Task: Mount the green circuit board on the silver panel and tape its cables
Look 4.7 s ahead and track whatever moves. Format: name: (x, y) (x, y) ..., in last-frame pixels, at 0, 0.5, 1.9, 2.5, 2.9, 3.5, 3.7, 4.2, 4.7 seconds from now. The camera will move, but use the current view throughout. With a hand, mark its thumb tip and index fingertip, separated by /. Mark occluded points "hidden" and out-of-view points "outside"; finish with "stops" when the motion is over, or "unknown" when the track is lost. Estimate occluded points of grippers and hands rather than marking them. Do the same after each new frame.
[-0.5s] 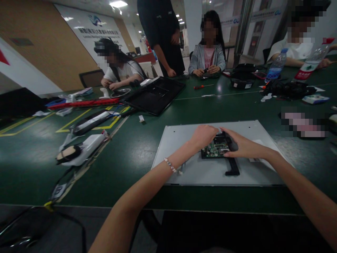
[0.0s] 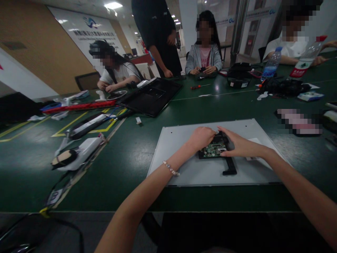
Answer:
long white tape strip: (138, 120) (138, 120) (138, 120) (137, 121) (138, 120) (154, 105) (179, 125) (196, 148) (188, 142)
left hand: (213, 136)/(213, 137) (213, 135)/(214, 138) (206, 125)/(209, 124) (138, 124)/(140, 118) (140, 125)/(141, 121) (151, 101)/(158, 99) (177, 125)/(182, 119) (195, 156)/(202, 148) (182, 165)/(183, 151)
right hand: (222, 155)/(217, 126) (222, 155)/(218, 126) (222, 151)/(218, 125) (222, 146)/(218, 126) (222, 145)/(218, 126) (223, 140)/(219, 123) (222, 140)/(217, 121) (201, 156)/(189, 144) (198, 151)/(191, 151)

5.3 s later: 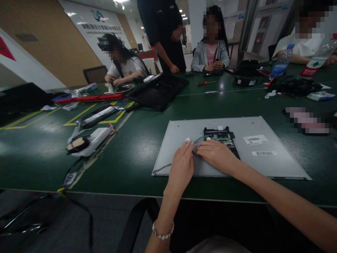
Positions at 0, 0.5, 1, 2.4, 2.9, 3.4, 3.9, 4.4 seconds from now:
silver metal panel: (222, 145) (222, 145) (222, 145) (222, 145) (201, 144) (185, 142) (169, 142) (161, 142)
long white tape strip: (190, 143) (189, 143) (191, 144) (133, 142) stops
left hand: (190, 155)/(196, 145) (193, 154)/(197, 150) (196, 154)/(195, 147) (157, 156)/(149, 146) (154, 158)/(144, 149) (153, 160)/(142, 150) (155, 161)/(144, 151) (155, 161)/(146, 151)
right hand: (201, 154)/(197, 155) (198, 175)/(196, 159) (201, 187)/(198, 160) (276, 149)/(274, 135) (244, 159)/(238, 144) (223, 157)/(213, 145) (203, 156)/(196, 144) (192, 155)/(187, 143)

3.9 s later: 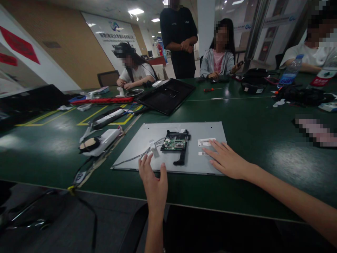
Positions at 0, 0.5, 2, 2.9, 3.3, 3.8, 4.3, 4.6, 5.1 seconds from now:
silver metal panel: (177, 146) (168, 146) (167, 144) (167, 144) (167, 144) (167, 144) (167, 144) (167, 144) (170, 145)
green circuit board in black bracket: (175, 143) (175, 143) (158, 132) stops
short white tape piece: (182, 131) (182, 131) hidden (163, 119) stops
long white tape strip: (153, 147) (153, 147) hidden hidden (144, 133) (138, 125) (155, 117) stops
left hand: (163, 164)/(153, 154) (163, 164)/(155, 154) (166, 139)/(163, 129) (162, 120)/(165, 119) (151, 134)/(147, 132) (136, 124)/(137, 124) (150, 121)/(153, 119) (142, 123)/(146, 118) (137, 131)/(134, 128)
right hand: (211, 162)/(204, 150) (199, 161)/(194, 149) (197, 160)/(193, 148) unknown

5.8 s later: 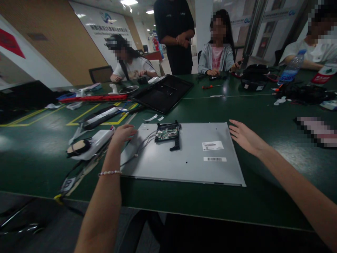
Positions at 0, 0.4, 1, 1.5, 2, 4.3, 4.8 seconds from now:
silver metal panel: (182, 150) (192, 152) (204, 154) (212, 155) (221, 156) (227, 157) (227, 157)
left hand: (134, 129)/(134, 127) (140, 128)/(140, 129) (148, 128)/(149, 130) (154, 129)/(155, 131) (160, 129)/(161, 132) (167, 132)/(168, 134) (167, 132)/(168, 134)
right hand: (234, 122)/(228, 118) (239, 121)/(236, 117) (245, 122)/(248, 116) (249, 123)/(253, 116) (254, 125)/(257, 119) unknown

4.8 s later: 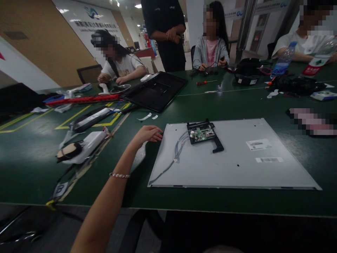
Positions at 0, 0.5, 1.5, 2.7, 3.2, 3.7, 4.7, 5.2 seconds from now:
green circuit board in black bracket: (202, 133) (202, 133) (202, 133) (210, 140) (218, 145) (220, 147) stops
left hand: (162, 130)/(163, 133) (163, 131)/(163, 133) (167, 130)/(168, 124) (167, 130)/(169, 126) (168, 131)/(170, 126) (175, 138)/(177, 128) (150, 123)/(155, 118) (154, 118)/(155, 120)

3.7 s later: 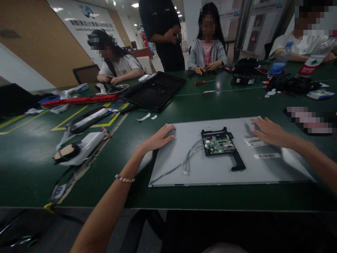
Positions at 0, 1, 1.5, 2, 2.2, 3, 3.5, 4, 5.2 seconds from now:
short white tape piece: (154, 117) (154, 116) (157, 115) (196, 113) (204, 116) (218, 130) (224, 131) (224, 132) (221, 132)
left hand: (174, 138)/(176, 127) (149, 123)/(154, 118) (153, 118)/(154, 120) (192, 116)/(193, 117) (200, 118)/(201, 119) (214, 129)/(214, 130) (222, 134)/(220, 137) (221, 134)/(220, 137) (149, 114)/(145, 109)

